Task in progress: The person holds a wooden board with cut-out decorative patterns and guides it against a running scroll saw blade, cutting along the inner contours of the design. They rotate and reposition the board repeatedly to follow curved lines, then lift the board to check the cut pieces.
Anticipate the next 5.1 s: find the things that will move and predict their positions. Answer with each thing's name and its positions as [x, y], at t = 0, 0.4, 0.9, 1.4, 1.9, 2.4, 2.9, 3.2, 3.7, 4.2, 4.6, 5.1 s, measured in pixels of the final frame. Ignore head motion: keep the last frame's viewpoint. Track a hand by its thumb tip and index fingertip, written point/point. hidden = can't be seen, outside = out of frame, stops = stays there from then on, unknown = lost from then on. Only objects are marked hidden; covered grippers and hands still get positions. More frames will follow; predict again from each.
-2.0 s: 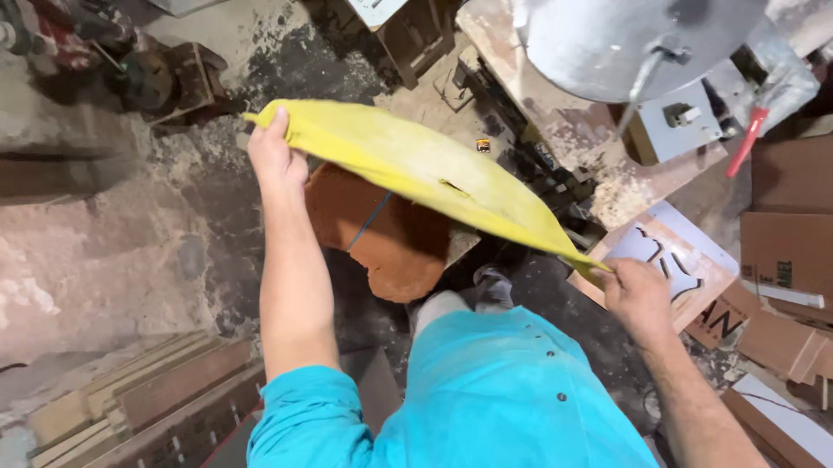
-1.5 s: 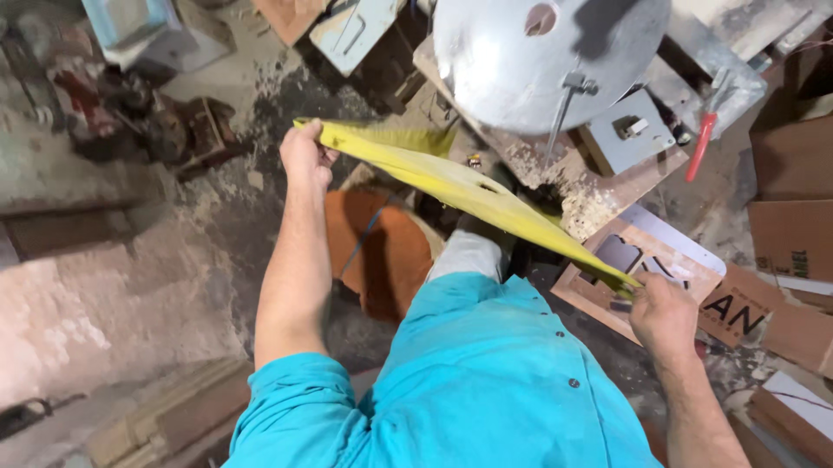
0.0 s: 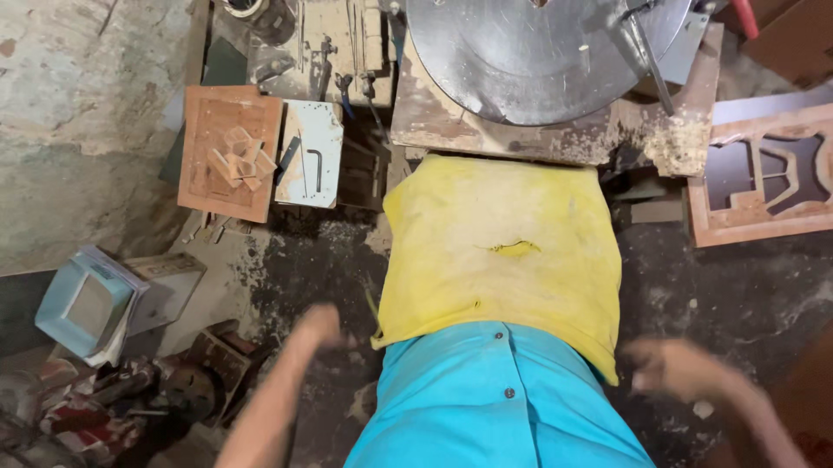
metal clamp wrench: [646, 52] [644, 50] [680, 67] [541, 196] [532, 170] [571, 96] [620, 0] outside [622, 1] outside [600, 9] hidden
small metal key: hidden hidden hidden [443, 135] [453, 138] [512, 107] [558, 37] hidden hidden hidden [615, 27] hidden
left hand: [350, 337]/[335, 324] [447, 135]/[440, 127] [465, 141]/[457, 127] [448, 138]/[447, 130] [449, 143]/[452, 136] [501, 103]/[493, 92] [557, 43]/[549, 38] [568, 40]/[570, 15] [562, 14]/[588, 0] [567, 23]/[595, 12] [600, 40]/[618, 21] [481, 102]/[483, 91]
right hand: [628, 381]/[619, 352] [660, 38]/outside [719, 36]/[734, 13] [552, 169]/[554, 155] [546, 134]/[553, 114] [602, 57]/[606, 36] outside outside outside outside [631, 18]/outside [656, 179]/[665, 178]

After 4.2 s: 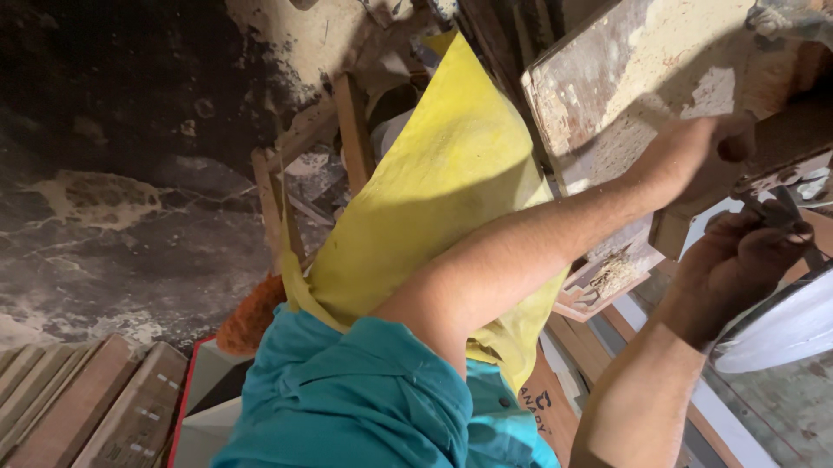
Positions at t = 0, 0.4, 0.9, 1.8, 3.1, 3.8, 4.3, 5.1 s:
wooden board with cut-out patterns: [601, 286] [601, 286] [601, 286] [589, 288] [788, 290] outside outside outside
left hand: [724, 125]/[741, 148] [720, 190]/[741, 189] [616, 119]/[628, 104] [465, 217]/[464, 201] [749, 312]/[738, 260] outside outside outside
right hand: [775, 220]/[788, 218] [757, 218]/[783, 212] [577, 263]/[580, 265] [546, 318]/[544, 317] [675, 382]/[670, 366] outside [830, 282]/outside [801, 251]/[815, 181]

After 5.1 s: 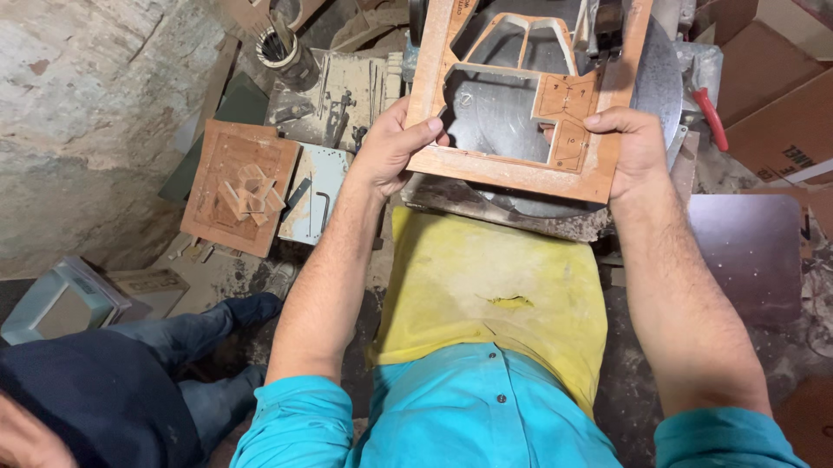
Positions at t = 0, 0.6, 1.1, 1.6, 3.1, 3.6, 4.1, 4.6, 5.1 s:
wooden board with cut-out patterns: [527, 78] [518, 81] [519, 76] [521, 80] [522, 87] [513, 93] [517, 103] [523, 113] [528, 120]
left hand: [438, 123]/[438, 108] [456, 139]/[421, 103] [567, 107]/[570, 56] [575, 113]/[577, 54] [514, 102]/[513, 92] [534, 143]/[551, 86] [540, 142]/[553, 88] [548, 144]/[563, 90] [551, 150]/[566, 95]
right hand: [598, 123]/[566, 98] [640, 96]/[652, 76] [620, 54]/[637, 49] [587, 5]/outside unknown

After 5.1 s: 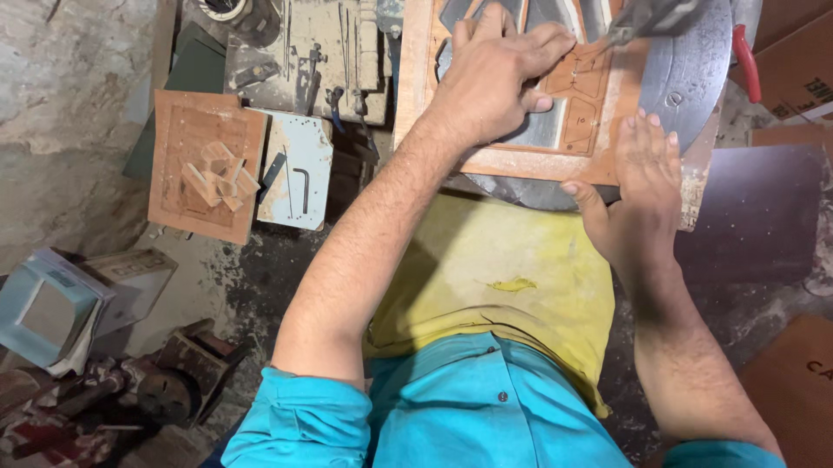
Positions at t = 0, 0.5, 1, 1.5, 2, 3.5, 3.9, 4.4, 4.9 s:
wooden board with cut-out patterns: [523, 72] [516, 70] [528, 70] [524, 61] [512, 58] [507, 92] stops
left hand: [550, 106]/[567, 40] [553, 102]/[574, 35] [562, 102]/[581, 30] [552, 94]/[565, 26] [537, 97]/[539, 22] [532, 94]/[559, 19] [532, 92]/[558, 15] [532, 90]/[559, 13] [536, 83]/[558, 5]
right hand: [563, 186]/[628, 120] [563, 188]/[629, 120] [567, 188]/[641, 120] [569, 171]/[637, 105] [588, 157]/[628, 74] [601, 132]/[648, 68] [577, 136]/[644, 76] [580, 135]/[647, 76] [585, 126]/[650, 68]

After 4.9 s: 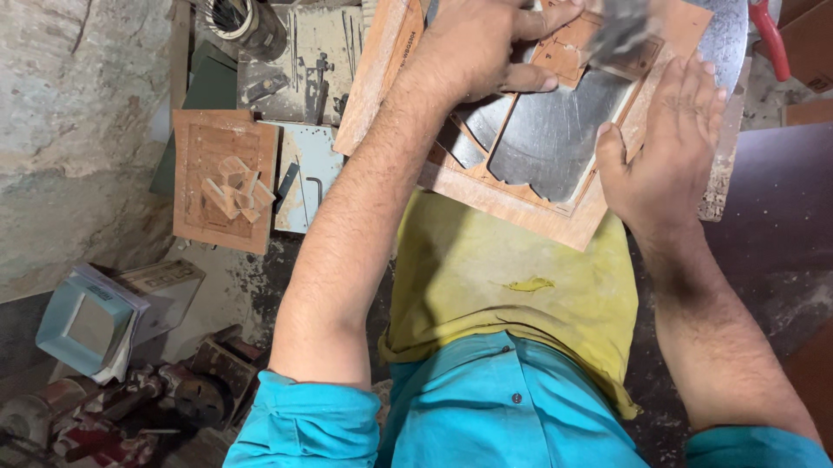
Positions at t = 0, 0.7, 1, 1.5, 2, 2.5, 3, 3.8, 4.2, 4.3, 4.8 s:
wooden board with cut-out patterns: [523, 97] [525, 92] [530, 91] [534, 115] [544, 119] [579, 129] [602, 127] [607, 123] [608, 120] [609, 116] [613, 109]
left hand: [552, 90]/[574, 5] [557, 82]/[568, 6] [560, 45]/[561, 16] [547, 65]/[575, 25] [539, 71]/[560, 31] [535, 93]/[543, 54] [536, 99]/[553, 63] [545, 89]/[563, 42] [549, 88]/[567, 40] [551, 84]/[569, 36] [552, 77]/[570, 29]
right hand: [608, 132]/[680, 67] [614, 125]/[681, 61] [620, 119]/[682, 40] [638, 100]/[666, 44] [672, 138]/[699, 91] [723, 87]/[710, 38] [718, 30]/[711, 41] [739, 25]/[703, 16] [732, 21]/[703, 11] [736, 23]/[700, 9] [750, 14]/outside

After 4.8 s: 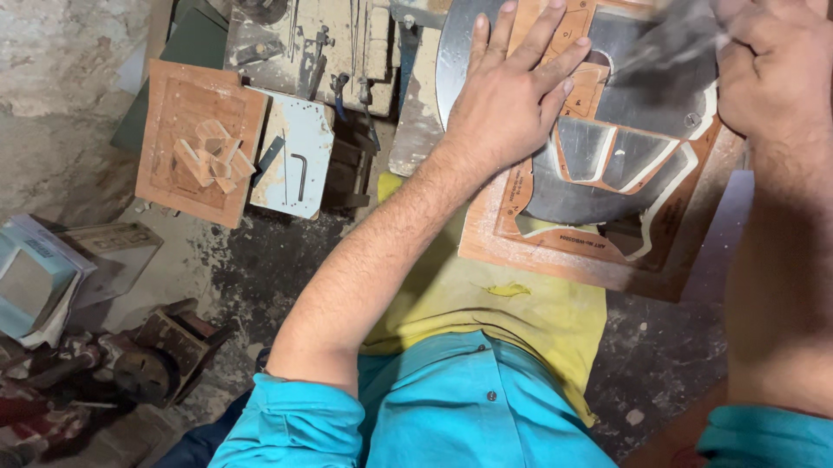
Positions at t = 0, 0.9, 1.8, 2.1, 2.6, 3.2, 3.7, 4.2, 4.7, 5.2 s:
wooden board with cut-out patterns: [614, 130] [617, 123] [619, 108] [620, 110] [620, 100] [632, 109] [630, 104] [632, 91] [646, 79] [640, 73]
left hand: [562, 89]/[586, 44] [568, 71]/[588, 29] [575, 62]/[594, 16] [577, 57]/[595, 13] [575, 49]/[594, 8] [572, 60]/[592, 15] [566, 59]/[578, 14] [550, 68]/[560, 24] [535, 86]/[544, 48] [530, 114]/[533, 71]
right hand: [752, 59]/[725, 26] [749, 40]/[716, 21] [751, 28]/[732, 10] [763, 33]/outside [741, 31]/[758, 1] [591, 258]/[689, 213] [610, 250]/[705, 194] [672, 223]/[748, 130] [668, 201]/[726, 161] [608, 223]/[653, 176]

